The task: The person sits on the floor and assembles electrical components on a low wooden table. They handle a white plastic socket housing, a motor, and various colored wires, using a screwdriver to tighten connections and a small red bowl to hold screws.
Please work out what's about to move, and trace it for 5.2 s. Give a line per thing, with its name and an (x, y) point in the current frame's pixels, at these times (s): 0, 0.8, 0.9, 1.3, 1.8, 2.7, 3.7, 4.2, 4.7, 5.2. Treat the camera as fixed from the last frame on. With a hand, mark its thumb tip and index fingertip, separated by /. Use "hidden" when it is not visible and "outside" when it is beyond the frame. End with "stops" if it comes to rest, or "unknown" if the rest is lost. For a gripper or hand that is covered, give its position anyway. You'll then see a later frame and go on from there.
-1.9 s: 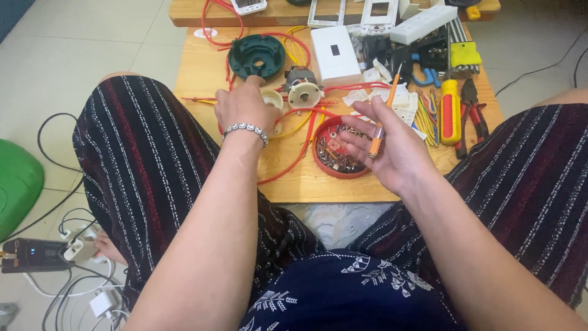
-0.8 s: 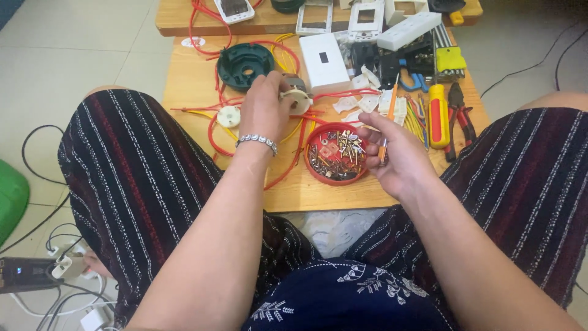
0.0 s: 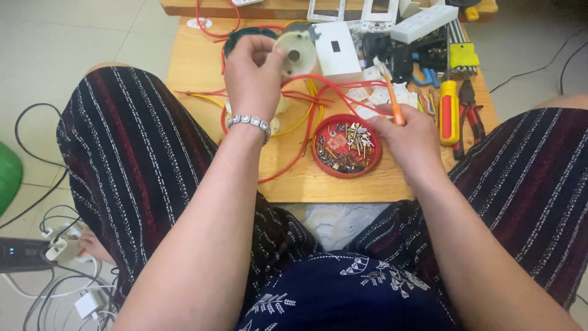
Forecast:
small electric motor with cream plastic cap and wire leads: (296, 50) (273, 47) (276, 47) (284, 48) (302, 80) (360, 100) (304, 84) (309, 89) (307, 98) (312, 98)
thin orange screwdriver: (393, 97) (423, 87) (407, 93) (397, 95) (374, 102) (393, 99) (360, 110) (343, 124) stops
left hand: (281, 51)/(276, 47) (261, 53)/(255, 51) (263, 54)/(258, 52) (270, 52)/(266, 51) (290, 84)/(282, 81) (363, 110)/(351, 98) (284, 61)/(296, 69) (293, 59)/(308, 73) (288, 62)/(306, 73) (292, 62)/(316, 77)
right hand: (377, 123)/(378, 114) (395, 106)/(395, 92) (387, 106)/(405, 84) (384, 107)/(381, 106) (361, 121)/(361, 112) (371, 96)/(373, 83) (360, 131)/(359, 107) (351, 142)/(344, 127) (358, 137)/(344, 127) (355, 137)/(344, 129)

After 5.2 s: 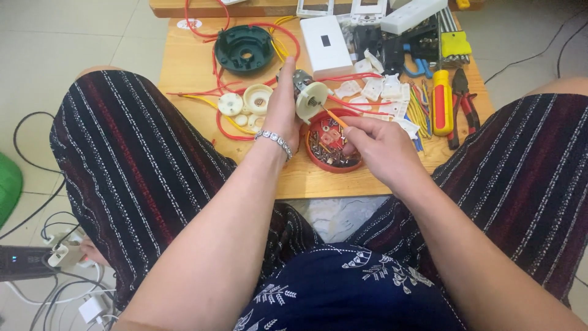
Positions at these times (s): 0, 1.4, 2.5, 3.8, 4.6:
left hand: (285, 59)/(311, 74) (310, 56)/(301, 78) (305, 48)/(301, 76) (341, 65)/(300, 71) (342, 73)/(299, 71)

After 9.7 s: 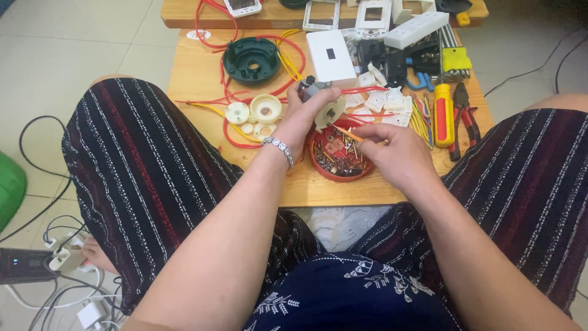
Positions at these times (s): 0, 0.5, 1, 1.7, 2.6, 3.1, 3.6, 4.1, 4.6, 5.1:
small electric motor with cream plastic cap and wire leads: (322, 101) (320, 101) (319, 99) (307, 86) (312, 97) (314, 90) (313, 95) (314, 101) (316, 96) (318, 98)
thin orange screwdriver: (351, 135) (353, 133) (356, 127) (351, 126) (343, 131) (341, 128) (337, 130) (338, 136) (338, 130) (340, 130)
left hand: (348, 86)/(306, 82) (348, 86)/(307, 81) (341, 76)/(305, 79) (281, 58)/(314, 68) (304, 72)/(308, 76) (294, 66)/(313, 72) (296, 68)/(309, 82) (309, 66)/(309, 80) (308, 67)/(318, 72) (311, 69)/(320, 76)
right hand: (362, 150)/(358, 138) (366, 149)/(360, 135) (365, 141)/(359, 129) (363, 141)/(354, 131) (357, 143)/(349, 135) (357, 138)/(348, 130) (353, 142)/(345, 134) (351, 138)/(342, 135) (351, 140)/(342, 134) (355, 134)/(349, 134)

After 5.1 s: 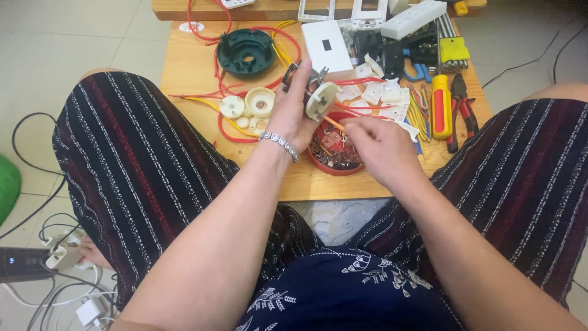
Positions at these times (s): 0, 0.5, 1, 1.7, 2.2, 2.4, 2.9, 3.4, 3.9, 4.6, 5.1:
thin orange screwdriver: (335, 124) (336, 123) (338, 125) (347, 129) (343, 128) (343, 127) (341, 127) (339, 128) (342, 128) (337, 127) (337, 126)
left hand: (306, 62)/(315, 70) (322, 66)/(296, 71) (323, 70)/(294, 73) (325, 71)/(297, 73) (323, 63)/(292, 72) (324, 60)/(289, 68) (334, 76)/(290, 66) stops
right hand: (351, 128)/(345, 128) (350, 135)/(344, 125) (350, 138)/(343, 129) (350, 145)/(347, 126) (348, 144)/(346, 128) (349, 144)/(347, 128) (351, 143)/(344, 126) (348, 145)/(344, 128) (351, 144)/(346, 128) (351, 138)/(343, 134) (351, 138)/(344, 131)

